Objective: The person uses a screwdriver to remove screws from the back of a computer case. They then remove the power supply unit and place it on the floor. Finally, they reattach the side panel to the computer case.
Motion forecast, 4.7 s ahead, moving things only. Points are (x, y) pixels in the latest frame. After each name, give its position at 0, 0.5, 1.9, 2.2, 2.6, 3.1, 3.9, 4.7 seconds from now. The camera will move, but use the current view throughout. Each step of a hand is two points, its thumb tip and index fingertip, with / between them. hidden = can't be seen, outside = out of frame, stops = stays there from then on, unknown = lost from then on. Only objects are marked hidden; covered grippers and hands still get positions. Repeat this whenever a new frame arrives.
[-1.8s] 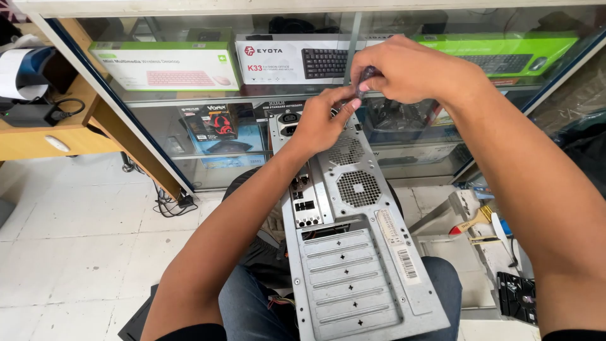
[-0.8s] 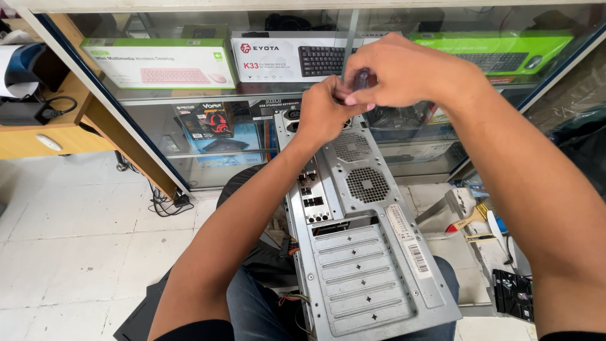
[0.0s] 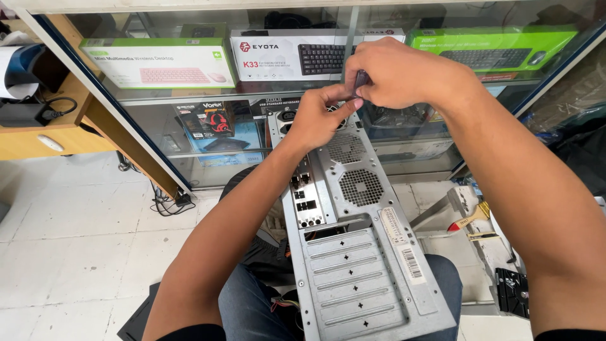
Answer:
screwdriver with purple and red handle: (361, 83) (360, 83) (354, 84) (349, 88) (355, 84) (350, 103) (347, 101) (345, 100)
grey metal computer case: (351, 221) (351, 221) (351, 221) (351, 221) (351, 221) (351, 221) (339, 221) (330, 222)
left hand: (361, 101)/(366, 92) (365, 95)/(364, 87) (358, 101)/(362, 93) (357, 106)/(343, 104) (355, 101)/(360, 93) (347, 122)/(347, 100) (329, 119)/(313, 97) (283, 101)/(292, 93)
right hand: (366, 92)/(354, 96) (369, 80)/(361, 86) (366, 80)/(357, 90) (338, 106)/(348, 96) (365, 81)/(355, 94) (343, 86)/(375, 92) (341, 88)/(350, 95) (337, 89)/(345, 86)

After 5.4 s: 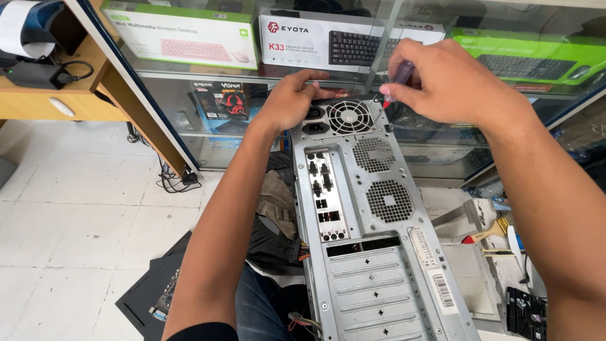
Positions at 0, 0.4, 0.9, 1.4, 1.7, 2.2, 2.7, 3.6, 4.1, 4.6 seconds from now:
screwdriver with purple and red handle: (393, 92) (406, 91) (402, 92) (396, 93) (394, 95) (391, 96) stops
left hand: (313, 85)/(328, 78) (324, 87)/(333, 81) (326, 89)/(333, 82) (331, 93)/(334, 85) (331, 93)/(334, 85) stops
right hand: (387, 90)/(396, 77) (401, 88)/(410, 77) (396, 91)/(405, 78) (391, 94)/(396, 82) (390, 101)/(392, 88) (375, 85)/(410, 77) (393, 82)/(389, 69) (385, 82)/(386, 68) (385, 81)/(389, 69) (382, 83)/(401, 72)

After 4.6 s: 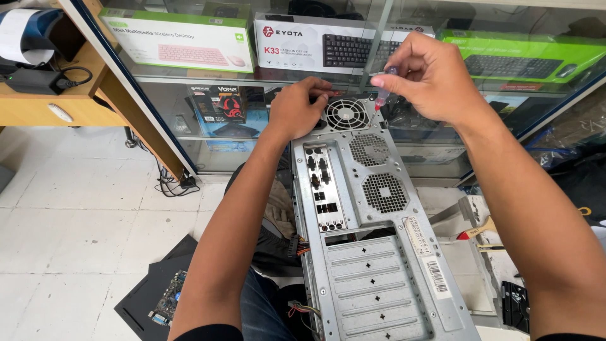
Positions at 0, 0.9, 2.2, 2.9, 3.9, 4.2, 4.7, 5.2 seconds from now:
screwdriver with purple and red handle: (382, 96) (382, 96) (382, 91) (391, 92) (404, 84) (388, 81) (385, 89) (386, 90)
left hand: (322, 97)/(329, 88) (322, 97)/(329, 87) (322, 96)/(330, 87) (321, 97)/(329, 88) (404, 96)/(414, 90) (394, 93)/(394, 83) (391, 95)/(380, 91) (388, 99)/(401, 83)
right hand: (374, 83)/(392, 72) (380, 83)/(394, 71) (382, 85)/(380, 73) (394, 80)/(394, 68) (408, 60)/(418, 65) (398, 58)/(396, 52) (391, 60)/(386, 56) (390, 60)/(387, 59)

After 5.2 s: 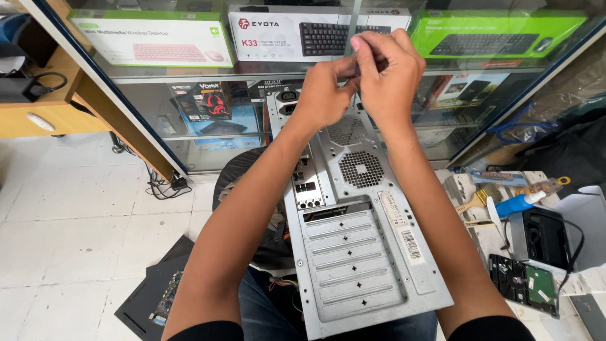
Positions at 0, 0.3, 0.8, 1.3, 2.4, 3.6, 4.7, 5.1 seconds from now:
screwdriver with purple and red handle: (358, 70) (361, 69) (363, 72) (365, 81) (369, 74) (366, 73) (372, 66) (371, 64)
grey metal computer case: (351, 202) (351, 202) (351, 202) (351, 201) (353, 201) (355, 197) (366, 207) (366, 207)
left hand: (362, 80)/(373, 63) (362, 79)/(365, 67) (362, 82)/(365, 71) (352, 97)/(352, 81) (361, 98)/(362, 106) (357, 97)/(359, 107) (375, 79)/(372, 62) (385, 79)/(361, 64)
right hand: (357, 39)/(355, 38) (364, 38)/(352, 36) (373, 29)/(363, 38) (383, 40)/(378, 49) (379, 39)/(376, 35) (375, 23)/(371, 35) (369, 60)/(362, 50) (371, 52)/(371, 44)

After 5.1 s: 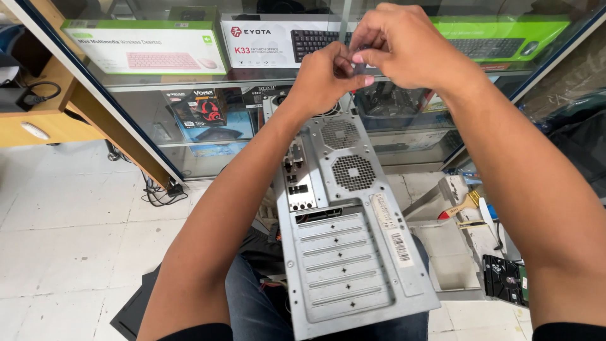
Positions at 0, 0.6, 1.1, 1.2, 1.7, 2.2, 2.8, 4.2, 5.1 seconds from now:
screwdriver with purple and red handle: (358, 68) (350, 71) (350, 67) (353, 60) (354, 59) (358, 74) (362, 73) (434, 152) (521, 266)
grey metal computer case: (344, 204) (344, 204) (344, 204) (344, 204) (344, 204) (344, 204) (344, 204) (344, 204) (338, 188)
small metal screw: hidden hidden hidden hidden hidden hidden (343, 108) (419, 150) hidden
left hand: (372, 83)/(349, 69) (374, 91)/(337, 75) (368, 98)/(345, 78) (375, 95)/(343, 79) (376, 92)/(335, 76) (362, 104)/(357, 93) (338, 115)/(349, 96) (414, 154)/(430, 135) (352, 120)/(354, 99)
right hand: (357, 57)/(357, 49) (348, 63)/(365, 59) (359, 79)/(346, 67) (345, 65)/(364, 60) (345, 68)/(364, 56) (350, 72)/(350, 69) (366, 73)/(358, 67) (425, 148)/(421, 140) (507, 262)/(510, 259)

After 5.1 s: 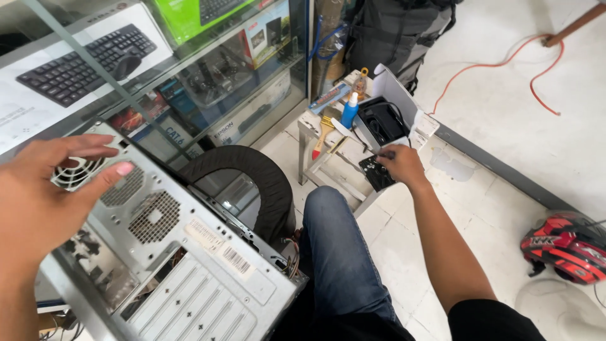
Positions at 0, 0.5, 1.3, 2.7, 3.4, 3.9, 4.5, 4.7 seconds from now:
screwdriver with purple and red handle: (386, 154) (387, 148) (84, 80) (55, 96) (67, 93) (66, 99) (72, 93) (56, 91)
grey metal computer case: (151, 248) (169, 258) (195, 238) (199, 239) (200, 239) (200, 238) (198, 238) (193, 244)
left hand: (123, 162)/(105, 139) (60, 183)/(52, 171) (58, 144)/(66, 131) (84, 138)/(101, 121) (85, 142)/(105, 122) (86, 142)/(109, 124) (85, 142)/(105, 122) (80, 144)/(98, 125)
right hand: (377, 158)/(378, 154) (375, 152)/(380, 145) (51, 35)/(34, 37) outside/(6, 72) (23, 33)/(34, 57) (24, 43)/(36, 63) (20, 27)/(22, 52) outside

